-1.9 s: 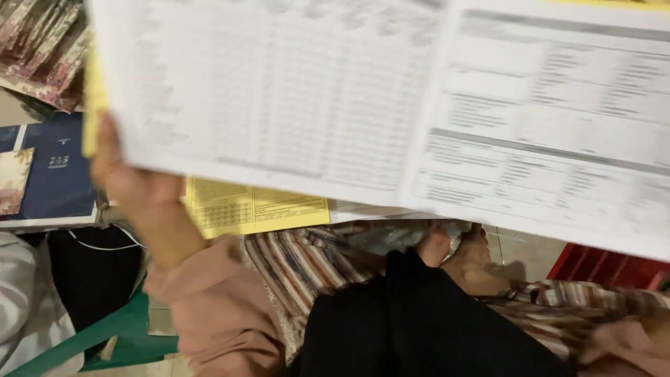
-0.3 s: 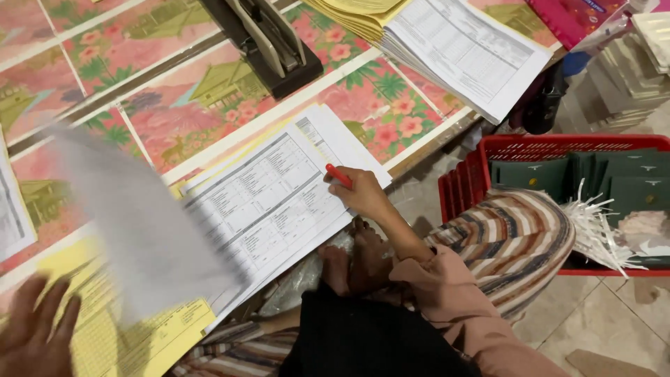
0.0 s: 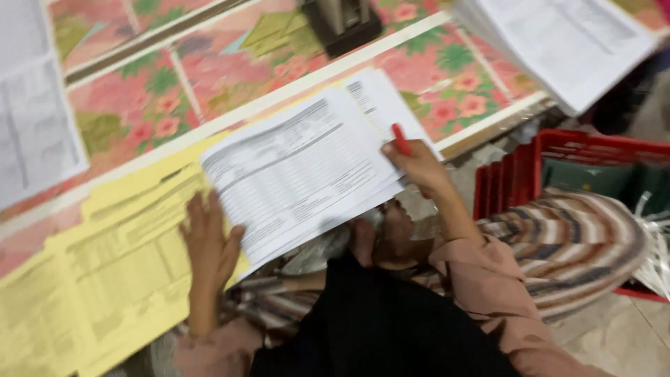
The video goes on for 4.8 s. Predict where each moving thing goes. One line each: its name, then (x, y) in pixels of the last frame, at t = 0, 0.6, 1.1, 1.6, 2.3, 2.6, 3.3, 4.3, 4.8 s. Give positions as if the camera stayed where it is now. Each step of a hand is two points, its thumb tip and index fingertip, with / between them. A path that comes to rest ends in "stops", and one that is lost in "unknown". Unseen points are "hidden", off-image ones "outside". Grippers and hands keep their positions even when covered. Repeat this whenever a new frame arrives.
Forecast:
red marker: (402, 141) (400, 138) (394, 140) (398, 137) (276, 220) (231, 165) (303, 201) (258, 180) (256, 188)
yellow and white form booklet: (225, 215) (220, 222) (226, 226) (225, 226) (223, 224) (226, 225) (256, 211) (257, 206) (259, 202)
left hand: (243, 226)/(213, 193) (273, 226)/(240, 193) (285, 249)/(245, 215) (283, 257)/(252, 228) (272, 262)/(269, 248) (270, 263)/(264, 249) outside (175, 286)/(131, 262) (190, 282)/(150, 256)
right hand: (387, 148)/(387, 158) (385, 159)/(393, 157) (386, 157)/(393, 154) (390, 158)/(396, 157) (260, 229)/(240, 235) (206, 172)/(197, 173) (285, 217)/(267, 205) (257, 202)/(270, 195) (257, 204)/(268, 199)

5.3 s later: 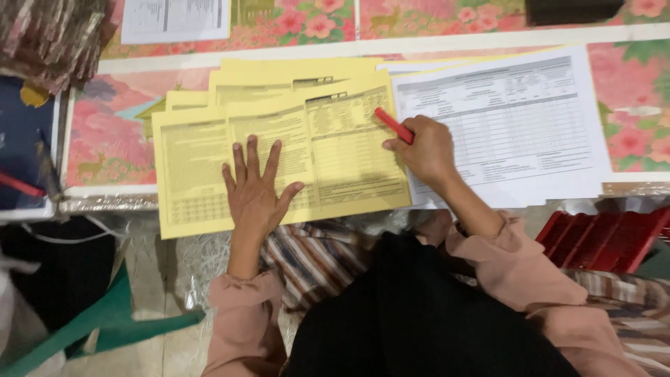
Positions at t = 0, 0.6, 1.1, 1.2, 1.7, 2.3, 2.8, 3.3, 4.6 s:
red marker: (396, 127) (403, 131) (252, 125) (250, 109) (477, 150) (539, 140) (598, 130) (401, 114) (581, 196)
yellow and white form booklet: (400, 141) (388, 142) (402, 144) (404, 144) (409, 144) (489, 119) (475, 138) (479, 142) (470, 140)
left hand: (304, 184)/(277, 143) (280, 227)/(270, 192) (285, 224)/(278, 203) (285, 224)/(278, 203) (271, 212)/(227, 182) (384, 178)/(367, 129) (414, 212)/(406, 164) (431, 227)/(420, 196) (457, 224)/(461, 192)
right hand: (388, 146)/(402, 143) (382, 133)/(389, 116) (233, 141)/(224, 137) (235, 113)/(215, 109) (455, 139)/(458, 117) (578, 121)/(544, 114) (570, 136)/(585, 156) (375, 109)/(359, 109) (550, 183)/(589, 183)

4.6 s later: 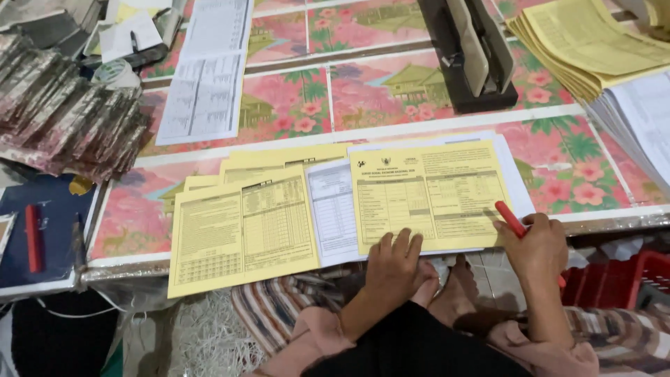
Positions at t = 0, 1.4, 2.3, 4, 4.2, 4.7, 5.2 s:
red marker: (523, 235) (445, 187) (442, 188) hidden (500, 196) (496, 200) (505, 196)
yellow and white form booklet: (429, 197) (345, 203) (248, 269) (248, 269) (248, 269) hidden hidden
yellow and white form booklet: (209, 63) (209, 63) (227, 41) (339, 164) (275, 189) (313, 198) (340, 190)
left hand: (421, 263)/(418, 234) (194, 192)/(151, 175) (203, 131)/(200, 129) (29, 194)/(80, 154) (66, 238)/outside (228, 229)/(175, 225) (308, 195)/(297, 167)
right hand: (496, 226)/(528, 223) (420, 170)/(420, 170) (416, 176)/(418, 168) (532, 209)/(535, 209) (470, 202)/(505, 204) (470, 210)/(508, 218) (480, 206)/(519, 212)

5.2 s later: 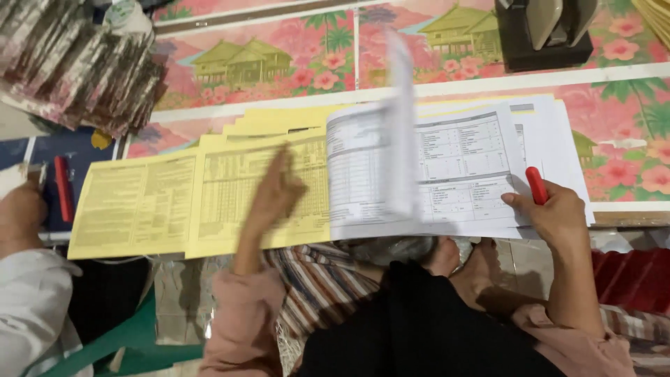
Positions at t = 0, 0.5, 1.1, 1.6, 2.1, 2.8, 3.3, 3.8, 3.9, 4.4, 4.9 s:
red marker: (537, 187) (567, 186) (548, 184) (524, 198) (369, 140) (428, 194) (338, 173) (336, 175) (337, 176) (336, 179) (333, 182)
yellow and white form booklet: (327, 183) (339, 185) (336, 189) (334, 191) (337, 189) (305, 193) (318, 188) (327, 186) stops
left hand: (300, 179)/(290, 145) (382, 208)/(364, 163) (385, 206)/(360, 164) (383, 210)/(357, 181) (385, 248)/(377, 232) (123, 223)/(109, 223) (253, 259)/(245, 224) (251, 213)/(222, 179) (252, 213)/(225, 180) (255, 213)/(231, 182) (252, 221)/(230, 191)
right hand: (504, 196)/(551, 209) (538, 186)/(534, 189) (523, 196)/(530, 191) (487, 183)/(501, 173) (342, 142)/(336, 139) (402, 185)/(394, 175) (327, 191)/(333, 193) (336, 190)/(338, 188) stops

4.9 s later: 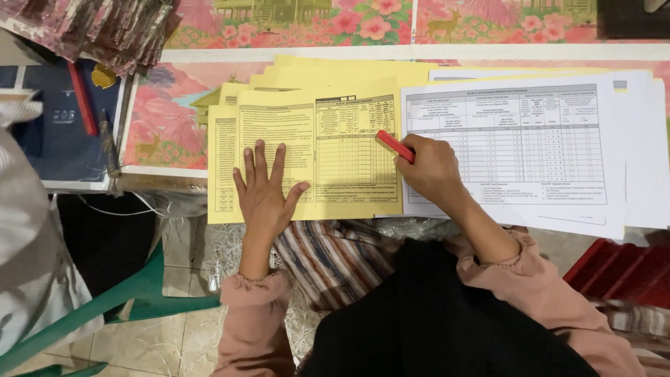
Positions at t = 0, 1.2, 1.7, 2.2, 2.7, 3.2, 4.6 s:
red marker: (397, 148) (398, 119) (265, 103) (402, 153) (482, 154) (481, 159) (398, 147)
yellow and white form booklet: (401, 152) (397, 153) (382, 153) (387, 160) (410, 149) stops
left hand: (308, 182)/(281, 146) (322, 216)/(298, 187) (316, 217)/(292, 190) (324, 216)/(296, 191) (399, 166)/(396, 132) (401, 217)/(387, 162) (397, 216)/(391, 172)
right hand: (401, 159)/(403, 154) (367, 138)/(371, 130) (246, 113)/(232, 110) (381, 150)/(367, 142) (440, 152)/(452, 128) (444, 151)/(453, 131) (400, 164)/(403, 161)

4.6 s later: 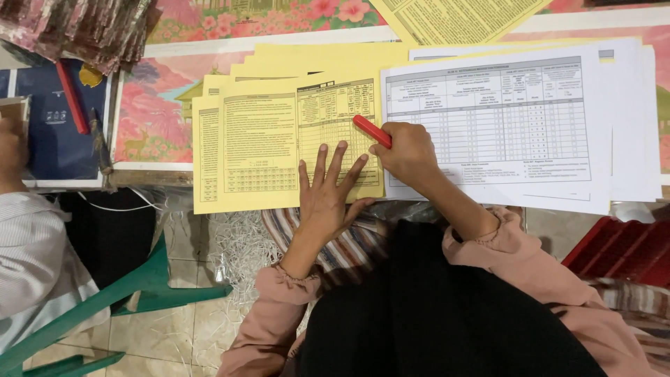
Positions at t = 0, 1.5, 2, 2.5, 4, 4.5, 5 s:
red marker: (374, 132) (376, 131) (344, 128) (216, 117) (495, 214) (414, 222) (499, 208)
yellow and white form booklet: (382, 136) (380, 137) (379, 137) (358, 134) (376, 143) stops
left hand: (374, 202)/(366, 157) (370, 198)/(364, 158) (367, 200)/(356, 165) (292, 169)/(300, 151) (359, 209)/(352, 169) (364, 208)/(356, 169) (371, 198)/(365, 162)
right hand: (376, 149)/(380, 146) (375, 153)/(381, 144) (341, 139)/(340, 125) (194, 126)/(191, 123) (479, 232)/(493, 223) (415, 234)/(430, 233) (468, 218)/(477, 223)

